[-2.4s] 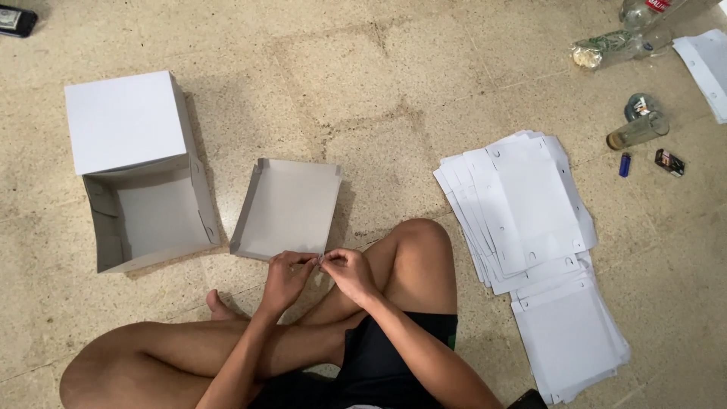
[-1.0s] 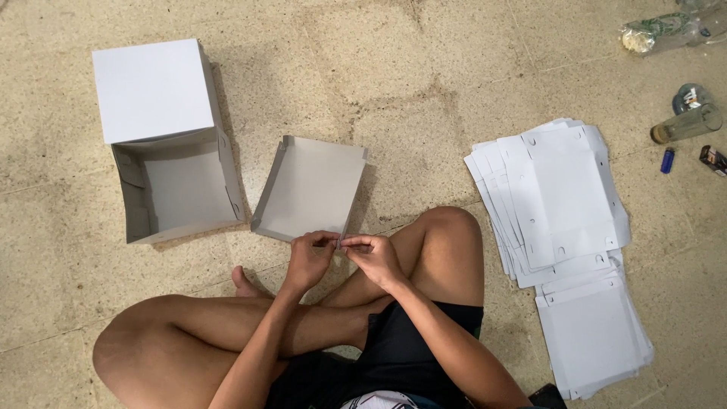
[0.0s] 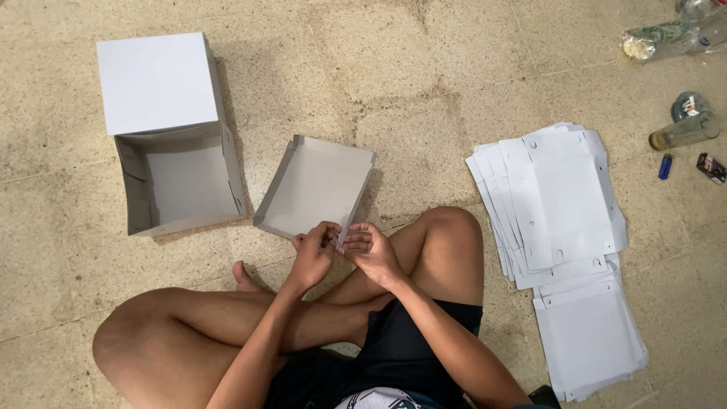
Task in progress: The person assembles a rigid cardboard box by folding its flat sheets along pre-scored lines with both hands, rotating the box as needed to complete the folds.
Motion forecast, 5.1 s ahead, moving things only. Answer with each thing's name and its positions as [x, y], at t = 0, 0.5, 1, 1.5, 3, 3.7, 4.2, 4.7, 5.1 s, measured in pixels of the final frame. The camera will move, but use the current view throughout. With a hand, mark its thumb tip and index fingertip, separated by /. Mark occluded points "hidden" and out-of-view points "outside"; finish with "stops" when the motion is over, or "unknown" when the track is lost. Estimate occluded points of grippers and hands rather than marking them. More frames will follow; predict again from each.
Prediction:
shallow grey and white cardboard box lid: [316, 191] [319, 189] [330, 183] [301, 163] [314, 169] [322, 169] [318, 169] stops
left hand: [329, 244]/[340, 233] [340, 241]/[338, 240] [347, 240]/[342, 241] [280, 219]/[288, 221] [289, 224]/[275, 209] [299, 230]/[285, 210] [296, 236]/[278, 215] [294, 236]/[283, 216] [307, 239]/[297, 228]
right hand: [342, 254]/[353, 227] [345, 253]/[352, 225] [346, 247]/[356, 223] [373, 187]/[381, 168] [365, 185]/[364, 167] [373, 190]/[371, 167] [369, 187]/[372, 173] [368, 187]/[368, 173] [377, 182]/[373, 169]

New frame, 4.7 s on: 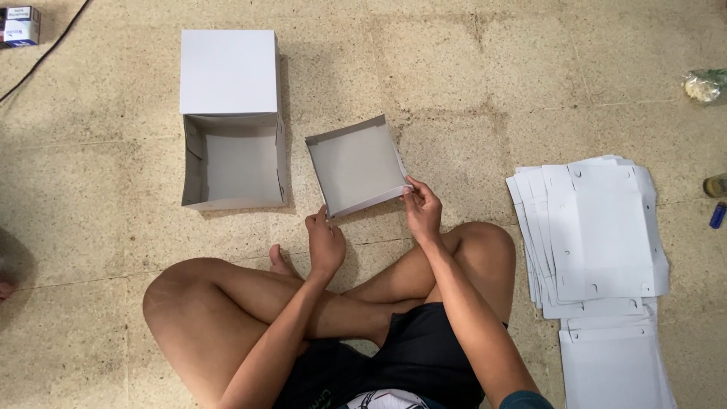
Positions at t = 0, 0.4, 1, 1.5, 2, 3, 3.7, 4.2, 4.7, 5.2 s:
shallow grey and white cardboard box lid: [358, 168] [359, 171] [363, 170] [361, 170] [364, 181] [367, 179] [368, 181] [377, 180] [361, 194] [348, 190]
left hand: [331, 227]/[323, 208] [343, 232]/[335, 220] [348, 229]/[346, 225] [347, 236]/[349, 226] [348, 240]/[346, 235] [354, 241]/[351, 234] [351, 244]/[344, 225] [374, 243]/[359, 211] [398, 247]/[397, 220] [384, 237]/[387, 230]
right hand: [407, 189]/[408, 176] [416, 186]/[413, 173] [419, 186]/[417, 172] [417, 187]/[413, 172] [413, 215]/[416, 197] [416, 209]/[418, 190] [422, 210]/[420, 192] [422, 217]/[422, 201] [402, 234]/[396, 217] [391, 235]/[383, 217]

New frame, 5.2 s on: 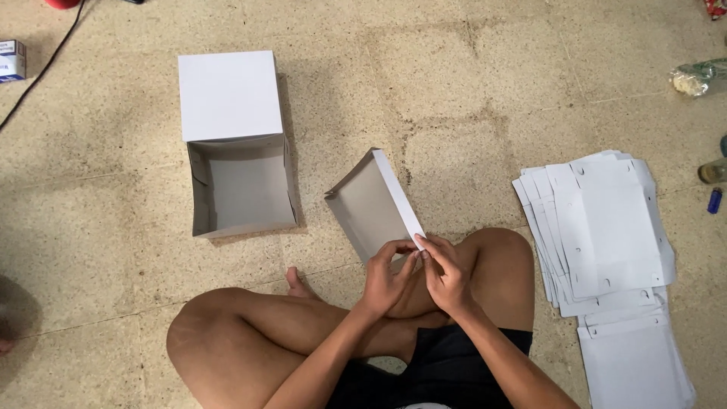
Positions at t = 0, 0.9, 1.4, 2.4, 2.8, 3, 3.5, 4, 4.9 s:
shallow grey and white cardboard box lid: [374, 209] [361, 215] [360, 216] stops
left hand: [416, 254]/[417, 247] [416, 245]/[420, 239] [415, 245]/[420, 240] [411, 243]/[416, 237] stops
right hand: [422, 252]/[413, 235] [413, 254]/[424, 224] [411, 256]/[424, 228] [414, 248]/[417, 243] stops

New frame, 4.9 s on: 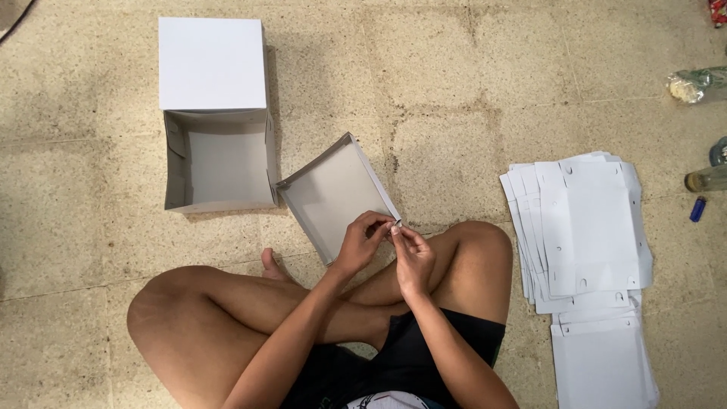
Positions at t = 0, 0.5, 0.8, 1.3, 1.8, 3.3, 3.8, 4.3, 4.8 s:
shallow grey and white cardboard box lid: [337, 199] [338, 199] [338, 199] [338, 203] [338, 201] [386, 177] [382, 173] [367, 172] [340, 186]
left hand: [391, 225]/[396, 221] [392, 226]/[393, 220] [393, 226]/[395, 221] [391, 226]/[396, 221] [390, 225]/[396, 218] [367, 234]/[383, 232] [362, 213]/[349, 191] [360, 224]/[359, 205] [356, 233]/[371, 217]
right hand: [395, 231]/[396, 229] [396, 232]/[396, 226] [396, 232]/[397, 226] [396, 231]/[397, 226] [396, 231]/[397, 227] [430, 188]/[443, 182] [435, 178]/[438, 170] [414, 188]/[418, 183] [388, 202]/[383, 200]

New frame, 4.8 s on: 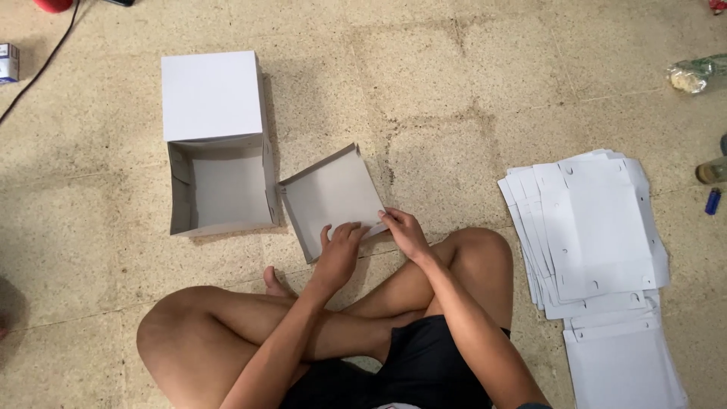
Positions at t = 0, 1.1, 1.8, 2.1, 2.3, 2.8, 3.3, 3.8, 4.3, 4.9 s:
left hand: [352, 246]/[365, 230] [371, 240]/[370, 232] [365, 235]/[366, 234] [363, 234]/[367, 233] [360, 232]/[366, 234] [362, 233]/[366, 234] [361, 235]/[365, 235] [361, 235]/[365, 232] [359, 238]/[364, 231] [353, 237]/[361, 228]
right hand: [380, 214]/[377, 212] [372, 231]/[377, 223] [370, 234]/[370, 234] [372, 234]/[370, 236] [374, 234]/[370, 237] [373, 238]/[370, 239] [369, 240]/[369, 237] [369, 245]/[365, 237] [360, 246]/[363, 237] [362, 247]/[369, 225]

